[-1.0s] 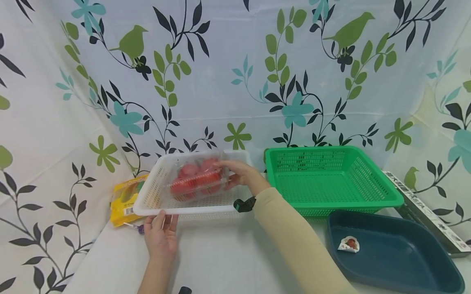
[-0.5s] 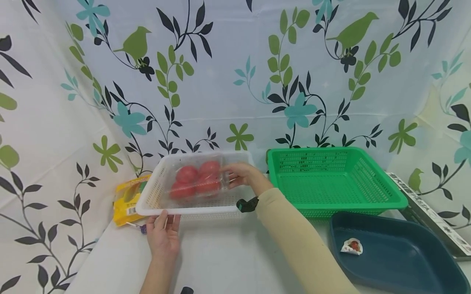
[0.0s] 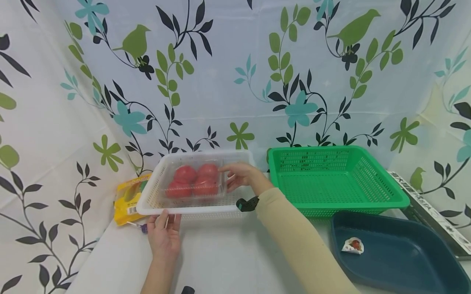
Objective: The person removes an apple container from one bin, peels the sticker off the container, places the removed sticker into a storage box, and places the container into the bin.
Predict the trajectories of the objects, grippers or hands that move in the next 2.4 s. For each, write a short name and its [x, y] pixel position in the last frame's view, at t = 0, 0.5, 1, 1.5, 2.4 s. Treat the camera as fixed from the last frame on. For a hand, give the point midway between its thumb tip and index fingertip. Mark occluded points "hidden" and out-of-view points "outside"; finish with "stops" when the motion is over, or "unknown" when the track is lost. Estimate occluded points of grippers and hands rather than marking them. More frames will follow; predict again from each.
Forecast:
left hand: [158, 207] [158, 208] [159, 208] [160, 206] [186, 215]
right hand: [219, 172] [221, 169] [230, 161] [238, 155] [255, 157]

